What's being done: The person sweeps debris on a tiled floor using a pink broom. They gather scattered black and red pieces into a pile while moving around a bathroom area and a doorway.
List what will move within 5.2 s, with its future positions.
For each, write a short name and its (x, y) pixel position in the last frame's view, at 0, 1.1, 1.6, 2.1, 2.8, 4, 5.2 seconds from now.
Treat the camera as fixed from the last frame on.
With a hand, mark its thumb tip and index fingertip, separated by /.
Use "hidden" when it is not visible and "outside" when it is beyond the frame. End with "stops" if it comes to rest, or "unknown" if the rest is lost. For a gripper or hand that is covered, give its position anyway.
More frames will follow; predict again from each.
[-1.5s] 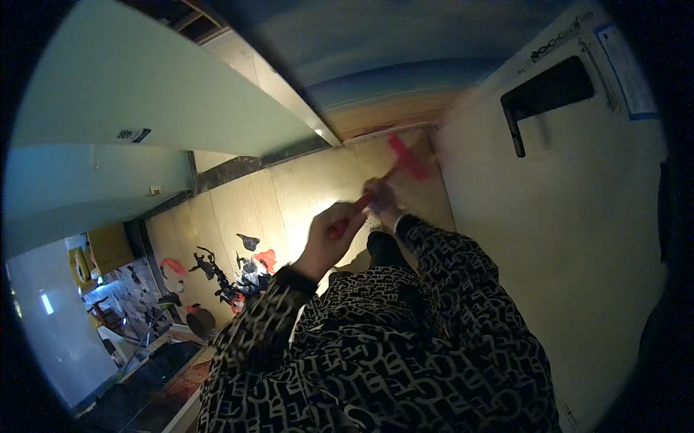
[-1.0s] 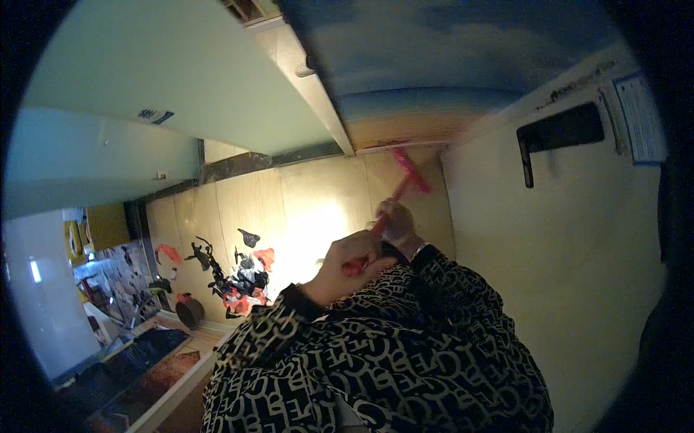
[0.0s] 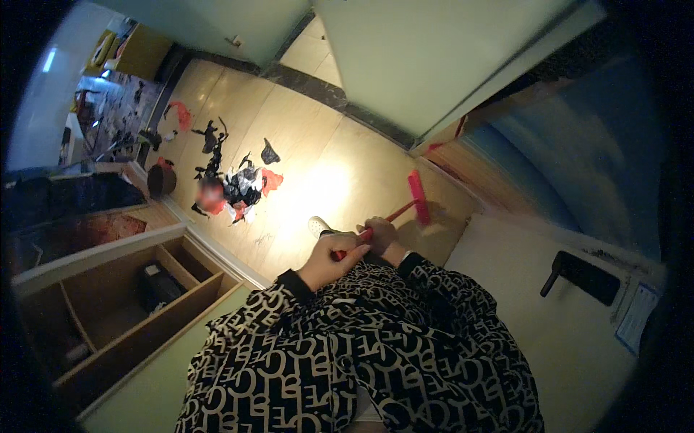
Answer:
pink broom with red handle: (398, 212) (268, 199) (254, 198) (255, 209) (202, 200) (250, 126) (189, 132)
left hand: (361, 251)/(354, 255) (276, 264)/(253, 270) (219, 226)/(207, 243) (218, 245)/(212, 258) (190, 247)/(182, 260) (204, 157)/(196, 170) (174, 149)/(165, 164)
right hand: (356, 230)/(364, 230) (285, 223)/(294, 225) (259, 217)/(269, 215) (271, 231)/(277, 228) (230, 215)/(234, 213) (259, 162)/(262, 159) (208, 163)/(215, 161)

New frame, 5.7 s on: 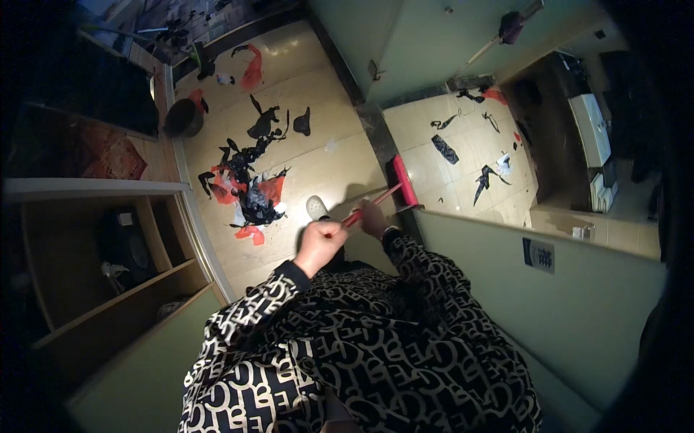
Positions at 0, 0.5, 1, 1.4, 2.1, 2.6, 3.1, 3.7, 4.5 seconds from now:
pink broom with red handle: (383, 197) (311, 121) (314, 115) (331, 86) (266, 70) (306, 107) (195, 151) (243, 307) (217, 255)
pile of black, red and white plastic scraps: (248, 191) (248, 191) (248, 191) (248, 191) (248, 191) (248, 191) (248, 191) (248, 191) (197, 233)
left hand: (338, 230)/(325, 240) (284, 166)/(266, 174) (269, 143)/(257, 150) (311, 107)/(292, 116) (298, 83)/(288, 93) (288, 128)/(284, 138) (249, 108)/(243, 145) (248, 263)/(220, 260) (253, 210)/(250, 208)
right hand: (350, 216)/(353, 210) (293, 160)/(298, 158) (290, 151)/(295, 148) (317, 133)/(320, 127) (267, 115)/(272, 115) (300, 152)/(303, 150) (245, 181)/(243, 171) (259, 257)/(256, 258) (221, 249)/(216, 254)

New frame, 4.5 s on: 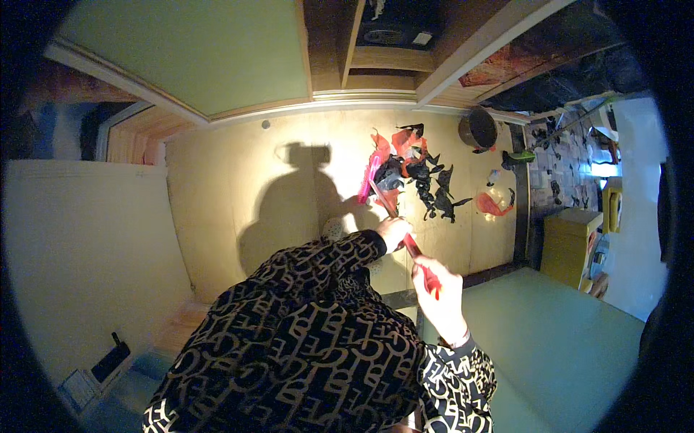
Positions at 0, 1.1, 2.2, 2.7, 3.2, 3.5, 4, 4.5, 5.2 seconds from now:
pink broom with red handle: (384, 200) (379, 222) (460, 237) (489, 245) (485, 243) (485, 244) (496, 236) (497, 218) (510, 175)
pile of black, red and white plastic scraps: (406, 169) (473, 190) (473, 190) (473, 190) (473, 190) (473, 190) (473, 190) (473, 190) (501, 171)
left hand: (404, 238)/(407, 236) (405, 264)/(396, 260) (465, 265)/(463, 259) (495, 282)/(489, 276) (487, 270)/(479, 266) (487, 278)/(480, 274) (497, 261)/(489, 257) (486, 253)/(478, 243) (508, 219)/(504, 215)
right hand: (420, 271)/(417, 262) (424, 292)/(424, 284) (501, 281)/(502, 272) (520, 309)/(521, 300) (513, 286)/(513, 279) (517, 301)/(518, 295) (525, 273)/(526, 268) (530, 270)/(534, 260) (539, 219)/(539, 212)

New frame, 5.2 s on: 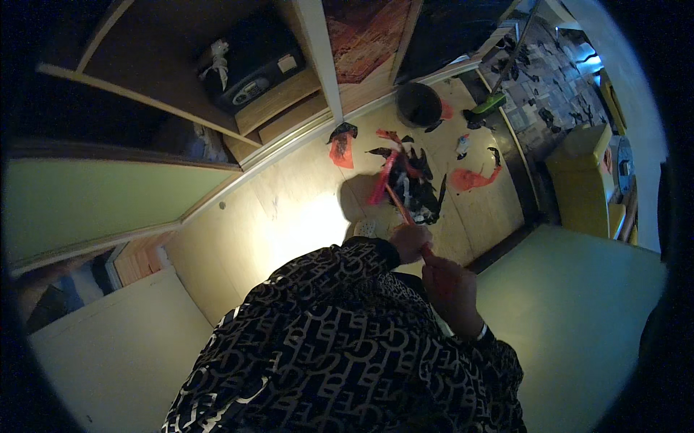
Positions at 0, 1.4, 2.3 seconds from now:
pink broom with red handle: (399, 206) (389, 172) (362, 215)
pile of black, red and white plastic scraps: (411, 186) (448, 189) (448, 189)
left hand: (427, 249)/(422, 245) (410, 220)/(408, 214) (403, 258)/(400, 253)
right hand: (429, 272)/(432, 260) (428, 231)/(427, 223) (419, 270)/(416, 262)

